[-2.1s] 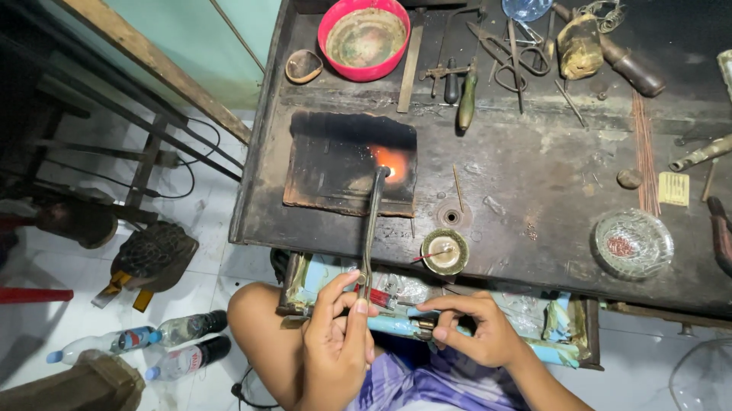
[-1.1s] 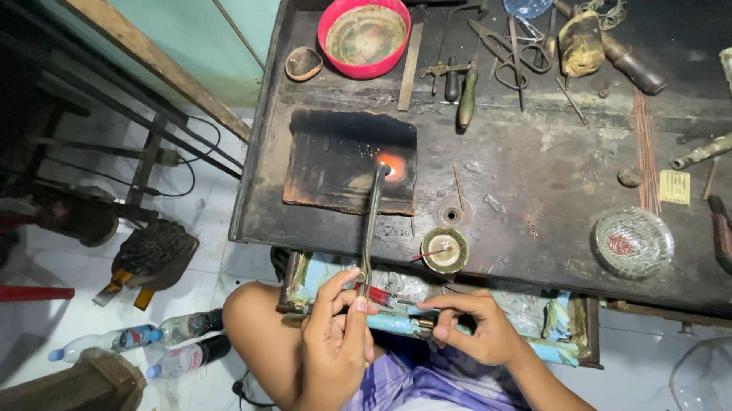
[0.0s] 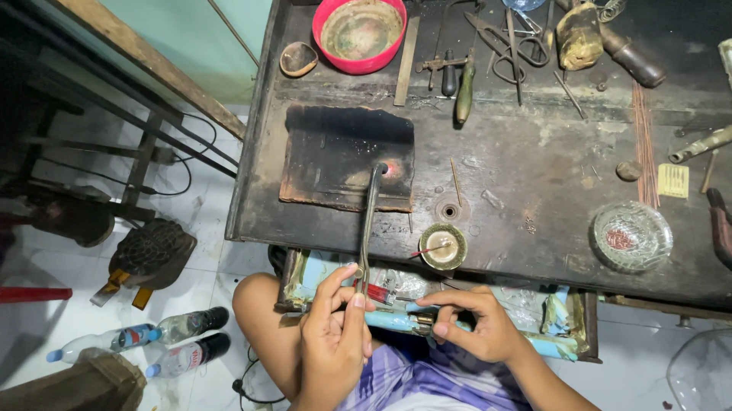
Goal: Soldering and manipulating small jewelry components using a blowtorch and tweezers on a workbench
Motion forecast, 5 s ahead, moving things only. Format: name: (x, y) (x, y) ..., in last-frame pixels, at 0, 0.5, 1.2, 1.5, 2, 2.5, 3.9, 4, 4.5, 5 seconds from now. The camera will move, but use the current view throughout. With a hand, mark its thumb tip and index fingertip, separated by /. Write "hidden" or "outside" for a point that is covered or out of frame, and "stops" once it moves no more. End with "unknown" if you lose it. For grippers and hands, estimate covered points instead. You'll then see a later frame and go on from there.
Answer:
metal blowtorch: (364, 252) (363, 248) (360, 245) (257, 230) (21, 145) (231, 141) hidden hidden hidden hidden
light blue workbench drawer: (438, 303) (438, 303) (438, 303) (438, 303) (438, 303) (437, 302) (438, 337) stops
curved steel tweezers: hidden hidden hidden hidden hidden hidden (435, 307) (438, 306) (452, 279) (365, 167)
straight brownish tweezers: hidden hidden hidden hidden hidden hidden hidden hidden (484, 276) (503, 268)
left hand: (358, 299)/(355, 268) (359, 292)/(356, 264) (354, 281)/(351, 256) (268, 290)/(245, 260) (57, 186)/(2, 152) (235, 143)/(235, 134) (407, 263)/(408, 255) (388, 255)/(388, 246) (453, 288)/(453, 279) (348, 172)/(355, 166)
right hand: (431, 324)/(417, 303) (432, 325)/(417, 304) (452, 335)/(450, 353) (452, 327)/(440, 340) (449, 323)/(465, 344) (426, 330)/(432, 315) (448, 325)/(448, 308) (451, 319)/(449, 306) (463, 284)/(466, 274) (481, 270)/(482, 261)

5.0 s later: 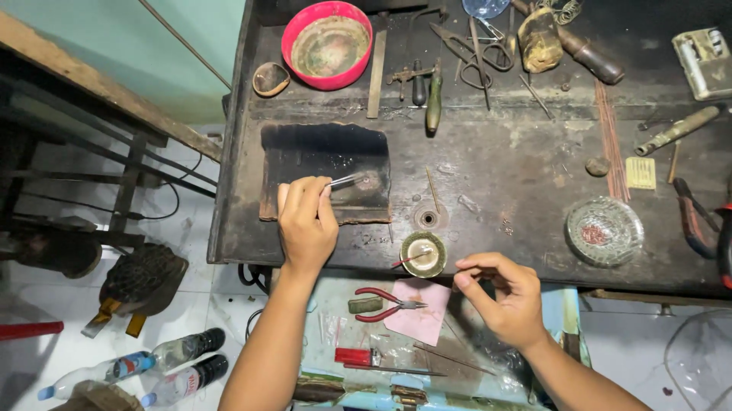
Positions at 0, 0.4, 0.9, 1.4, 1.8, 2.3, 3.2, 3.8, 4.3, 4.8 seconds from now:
small green cup with red brush: (422, 255) (422, 255) (422, 255) (422, 255) (422, 255) (422, 255) (422, 255) (424, 255) (462, 172) (463, 163)
curved steel tweezers: (339, 183) (341, 187) (341, 188) (354, 208) (401, 249) (398, 250) (420, 259) (358, 215) (378, 237) (415, 261)
straight brownish tweezers: (480, 274) (479, 273) (480, 273) (487, 274) (497, 275) (499, 274) hidden hidden hidden hidden
tiny metal jewelry piece: (367, 179) (367, 179) (368, 181) (395, 209) (418, 232) (415, 233) (398, 214) (386, 200) (407, 226) (447, 258)
left hand: (321, 189)/(329, 183) (322, 192)/(330, 186) (322, 194)/(328, 187) (351, 215)/(355, 209) (392, 261)/(396, 256) (388, 260)/(393, 260) (409, 262)/(419, 256) (337, 225)/(347, 221) (365, 237)/(375, 234) (402, 259)/(411, 263)
right hand: (460, 277)/(460, 268) (458, 274)/(460, 265) (459, 276)/(461, 265) (466, 274)/(468, 264) (477, 272)/(480, 267) (478, 271)/(480, 268) (524, 266)/(543, 261) (421, 281)/(434, 224) (448, 196)/(486, 142) (487, 221)/(507, 194)

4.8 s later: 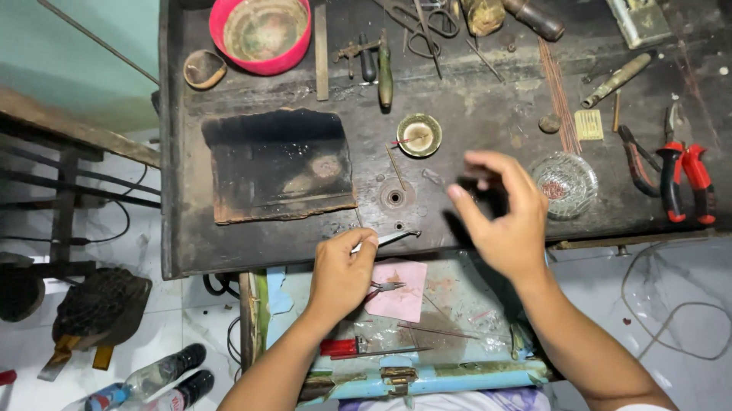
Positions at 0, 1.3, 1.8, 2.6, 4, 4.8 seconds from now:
straight brownish tweezers: hidden (457, 217) (444, 229) stops
left hand: (373, 241)/(383, 244) (381, 250)/(381, 245) (387, 253)/(388, 246) stops
right hand: (451, 190)/(467, 160) (448, 221)/(445, 210) (444, 228)/(442, 226) (438, 232)/(438, 232) (442, 228)/(440, 227) (437, 231)/(435, 229)

